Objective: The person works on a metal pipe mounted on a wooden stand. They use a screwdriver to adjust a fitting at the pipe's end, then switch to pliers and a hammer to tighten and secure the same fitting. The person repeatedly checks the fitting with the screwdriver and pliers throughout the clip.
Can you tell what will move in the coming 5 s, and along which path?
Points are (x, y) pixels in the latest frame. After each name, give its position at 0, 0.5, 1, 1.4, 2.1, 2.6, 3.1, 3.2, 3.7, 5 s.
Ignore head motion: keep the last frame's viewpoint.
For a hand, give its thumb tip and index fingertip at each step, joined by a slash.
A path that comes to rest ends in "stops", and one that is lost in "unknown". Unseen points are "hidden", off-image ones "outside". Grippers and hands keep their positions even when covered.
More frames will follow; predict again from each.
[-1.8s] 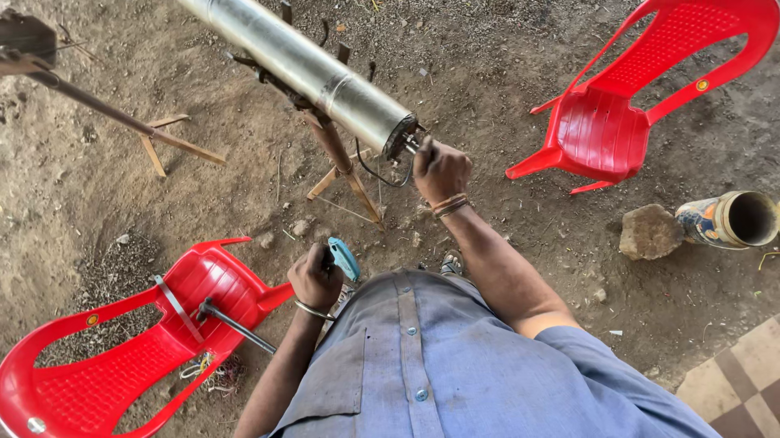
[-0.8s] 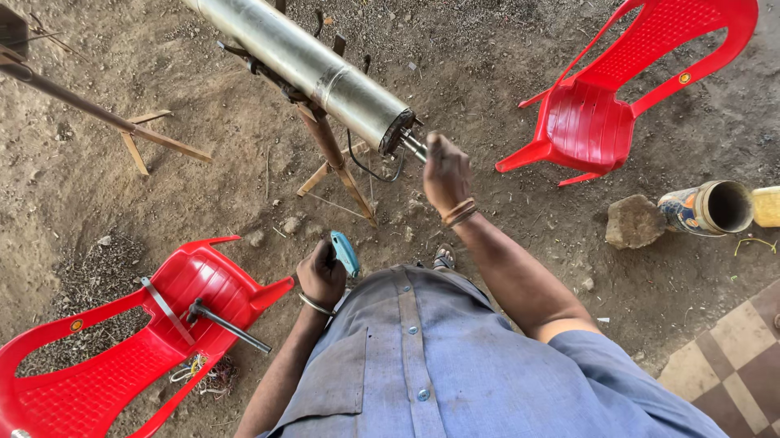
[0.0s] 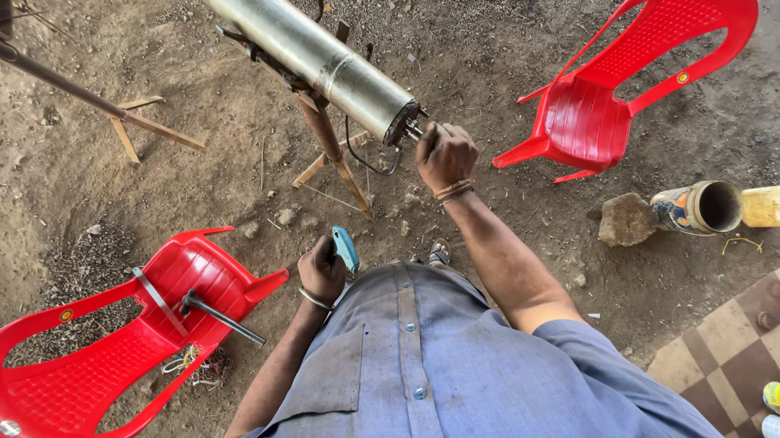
blue T-handle screwdriver: (345, 249) (343, 248) (350, 248) (401, 232) (452, 262) (493, 428) outside outside outside outside
left hand: (333, 255)/(330, 254) (331, 255)/(331, 252) (339, 254)/(338, 251) (388, 235)/(381, 233) (411, 258)/(406, 251) (413, 296)/(410, 290) (472, 398)/(465, 385) outside/(483, 426) outside outside
right hand: (434, 120)/(432, 143) (429, 130)/(432, 151) (459, 134)/(433, 165) (416, 247)/(410, 224) (455, 261)/(458, 253) (517, 428)/(502, 428) outside outside outside outside

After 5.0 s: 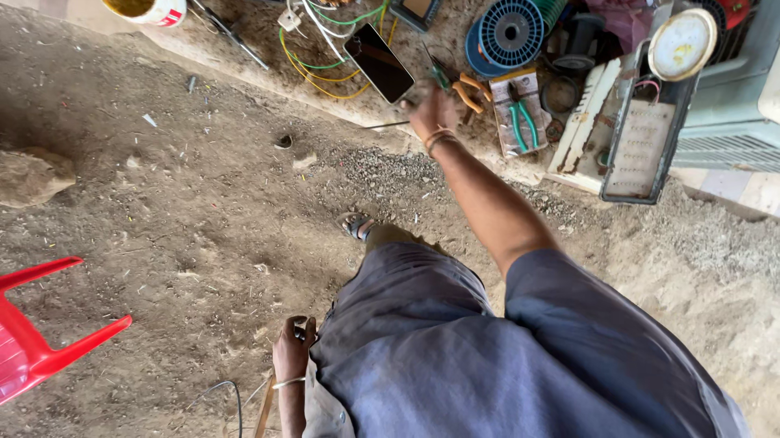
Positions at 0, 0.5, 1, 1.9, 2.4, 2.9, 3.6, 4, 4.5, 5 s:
blue T-handle screwdriver: (396, 124) (385, 131) (416, 131) (351, 256) (429, 108) (447, 124) hidden hidden hidden hidden
orange-handled needle-nose pliers: (467, 88) (467, 88) (467, 88) (467, 88) (465, 81) (465, 74) hidden hidden outside outside
left hand: (313, 321)/(304, 320) (311, 325)/(305, 319) (308, 320)/(315, 310) (326, 274)/(333, 267) (306, 283)/(304, 278) (291, 280)/(295, 277) (249, 361)/(248, 354) outside outside outside
right hand: (404, 94)/(423, 74) (400, 104)/(404, 96) (423, 101)/(424, 95) (338, 224)/(336, 216) (457, 80)/(464, 74) (443, 89)/(443, 78) (400, 108)/(410, 110) (289, 214)/(299, 222) outside outside

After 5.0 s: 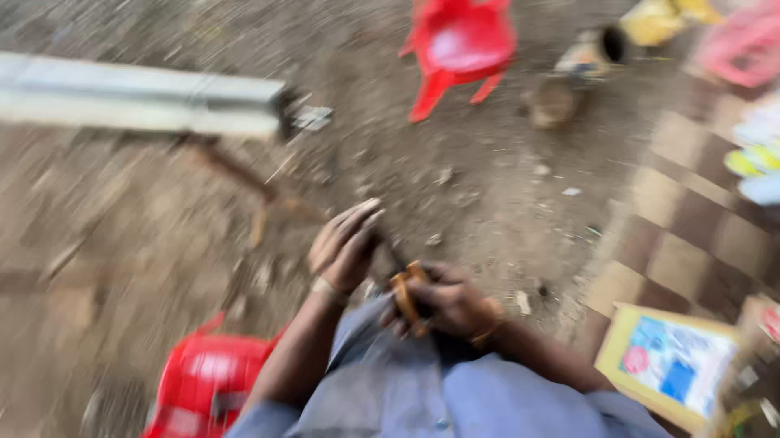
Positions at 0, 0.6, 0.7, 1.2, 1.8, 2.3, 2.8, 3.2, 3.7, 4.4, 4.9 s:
orange-handled needle-nose pliers: (406, 282) (403, 183) (396, 178) (378, 153) (318, 175) (303, 174) (289, 161) (286, 164) (287, 165) (290, 175) (284, 168)
left hand: (377, 226)/(374, 218) (378, 125)/(376, 117) (376, 122)/(370, 112) (348, 172)/(356, 179) (319, 197)/(337, 169) (302, 174)/(314, 191) (296, 163)/(304, 176) (292, 164)/(303, 177) (292, 168)/(302, 174) (295, 180)/(303, 185) (290, 174)/(301, 176)
right hand: (412, 281)/(389, 284) (407, 177)/(392, 194) (400, 170)/(390, 191) (379, 150)/(360, 151) (314, 183)/(306, 173) (334, 161)/(332, 138) (298, 123)/(295, 112) (290, 122)/(289, 112) (292, 125)/(293, 117) (288, 120)/(288, 110) (293, 120)/(289, 111)

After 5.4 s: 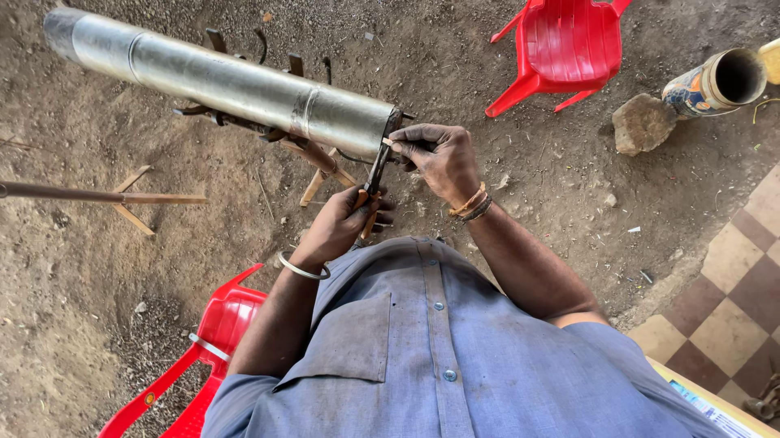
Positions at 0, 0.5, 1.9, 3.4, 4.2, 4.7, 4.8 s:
orange-handled needle-nose pliers: (370, 189) (395, 224) (229, 361) hidden (396, 197) (379, 170) (380, 169)
ball-peen hammer: hidden (268, 346) (268, 346) (314, 304) (520, 242) (524, 308) (511, 313)
left hand: (377, 202)/(387, 197) (401, 238)/(395, 228) (237, 370)/(234, 366) (326, 323)/(326, 338) (413, 206)/(413, 218) (393, 179)/(389, 197) (393, 178)/(386, 197)
right hand: (395, 146)/(395, 135) (413, 144)/(417, 142) (209, 342)/(211, 338) (294, 304)/(301, 314) (513, 210)/(514, 213) (512, 285)/(515, 291) (499, 292)/(497, 299)

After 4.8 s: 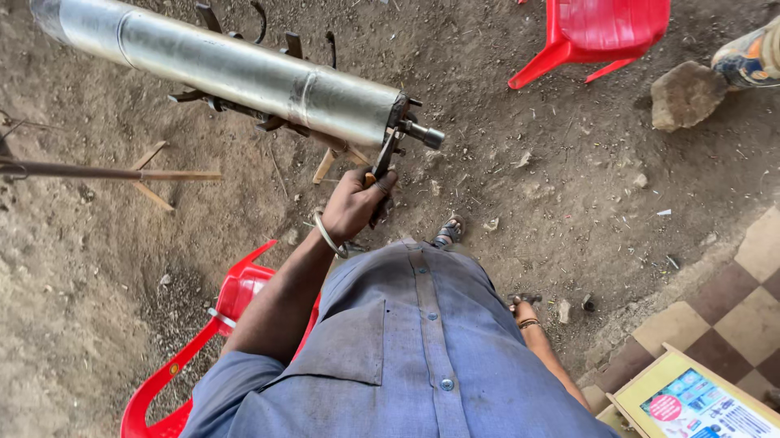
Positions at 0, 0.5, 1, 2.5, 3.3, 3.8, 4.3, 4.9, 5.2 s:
ball-peen hammer: (522, 302) (537, 233) (440, 183) (429, 183) (431, 178) (444, 184) (431, 167) (435, 177) (425, 179)
right hand: (509, 283)/(507, 290) (528, 238)/(518, 238) (438, 192)/(435, 191) (432, 196)/(431, 193) (433, 190)/(432, 188) (441, 193)/(439, 196) (411, 169)/(416, 169) (442, 185)/(436, 187) (434, 190)/(435, 172)

